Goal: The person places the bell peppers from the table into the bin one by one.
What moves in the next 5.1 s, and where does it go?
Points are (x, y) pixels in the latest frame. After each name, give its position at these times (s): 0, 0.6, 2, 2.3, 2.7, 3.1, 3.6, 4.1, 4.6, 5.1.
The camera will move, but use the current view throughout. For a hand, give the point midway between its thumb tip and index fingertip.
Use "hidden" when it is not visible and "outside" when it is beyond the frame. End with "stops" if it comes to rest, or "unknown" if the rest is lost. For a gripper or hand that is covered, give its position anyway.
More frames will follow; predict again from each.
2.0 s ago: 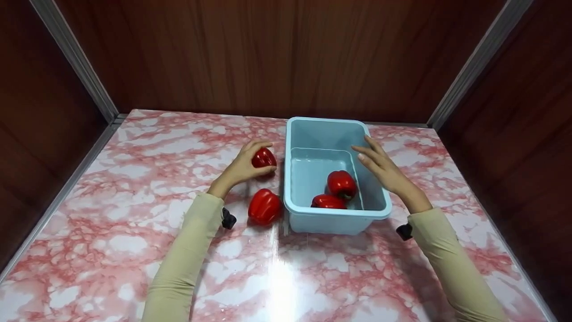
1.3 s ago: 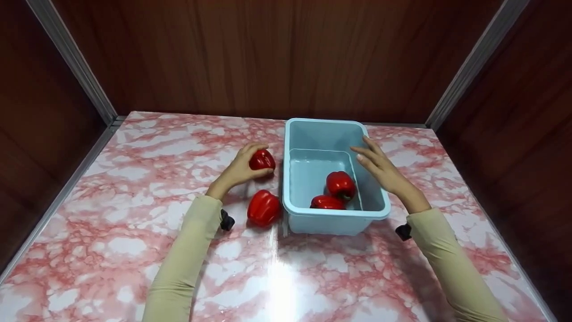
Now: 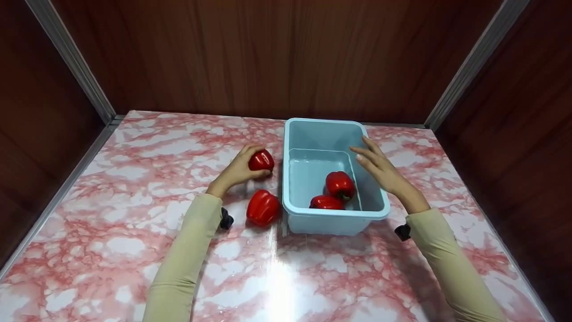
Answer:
red bell pepper: (261, 162) (261, 161) (260, 161) (260, 159) (260, 156) (260, 155) (260, 153) (259, 152) (261, 150) (262, 147)
left hand: (272, 156) (271, 156) (271, 155) (271, 154) (271, 151) (272, 149) (271, 147) (271, 146) (273, 144) (274, 141)

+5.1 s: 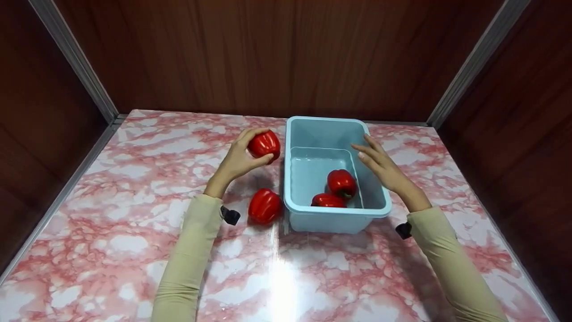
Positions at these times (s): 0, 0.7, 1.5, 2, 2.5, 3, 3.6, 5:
red bell pepper: (264, 145) (266, 142) (270, 139) (271, 136) (275, 136) (280, 136) (289, 138) (302, 144)
left hand: (275, 139) (278, 136) (281, 134) (281, 132) (285, 131) (291, 132) (301, 134) (314, 140)

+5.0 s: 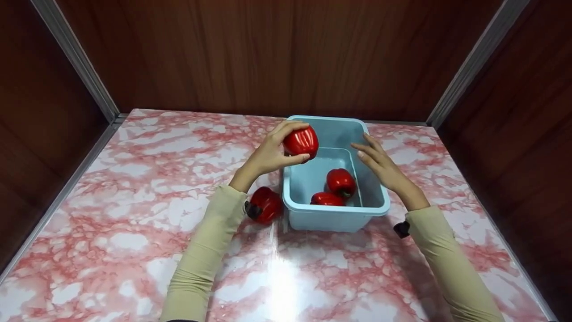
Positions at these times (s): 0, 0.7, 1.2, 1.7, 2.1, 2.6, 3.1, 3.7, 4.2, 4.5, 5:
red bell pepper: (301, 142) (304, 146) (307, 148) (307, 151) (308, 153) (309, 154) (312, 183) stops
left hand: (313, 139) (316, 143) (319, 145) (319, 148) (319, 149) (321, 151) (314, 145) (307, 148) (303, 148) (300, 150) (296, 152)

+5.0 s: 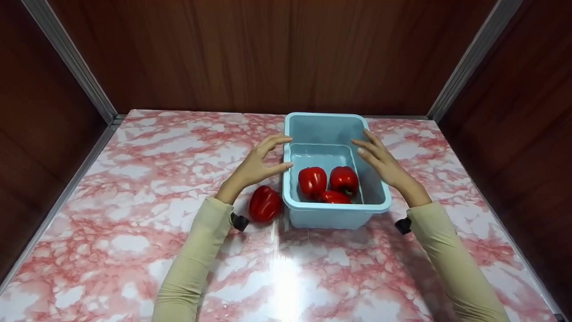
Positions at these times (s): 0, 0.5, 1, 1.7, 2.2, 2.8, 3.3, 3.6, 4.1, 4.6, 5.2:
left hand: (296, 150) (293, 151) (289, 153) (285, 155) (283, 160) (281, 164) (280, 168) (280, 171) (280, 175) (279, 181) (278, 186)

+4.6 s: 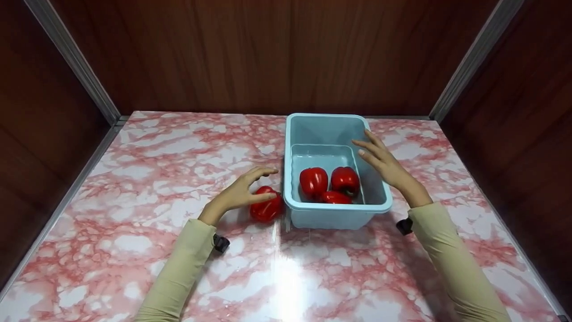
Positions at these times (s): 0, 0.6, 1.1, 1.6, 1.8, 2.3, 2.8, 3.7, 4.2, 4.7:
red bell pepper: (266, 205) (266, 205) (266, 205) (266, 205) (266, 205) (266, 204) (266, 204) (263, 195) (259, 186) (258, 181)
left hand: (280, 181) (279, 186) (278, 191) (278, 197) (277, 197) (276, 202) (275, 202) (273, 191) (269, 182) (268, 177)

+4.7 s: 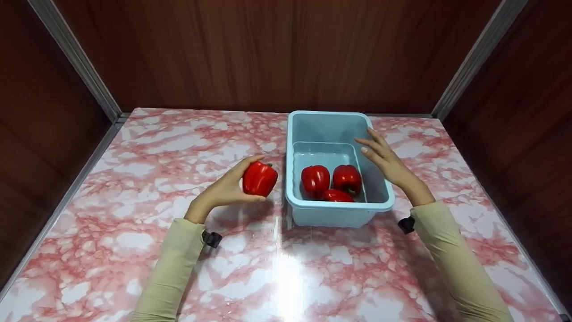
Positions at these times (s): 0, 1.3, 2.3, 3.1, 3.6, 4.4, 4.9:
red bell pepper: (260, 179) (263, 166) (270, 159) (273, 156) (277, 155) (286, 154) (289, 153)
left hand: (269, 175) (272, 162) (278, 155) (282, 152) (285, 152) (295, 151) (298, 150)

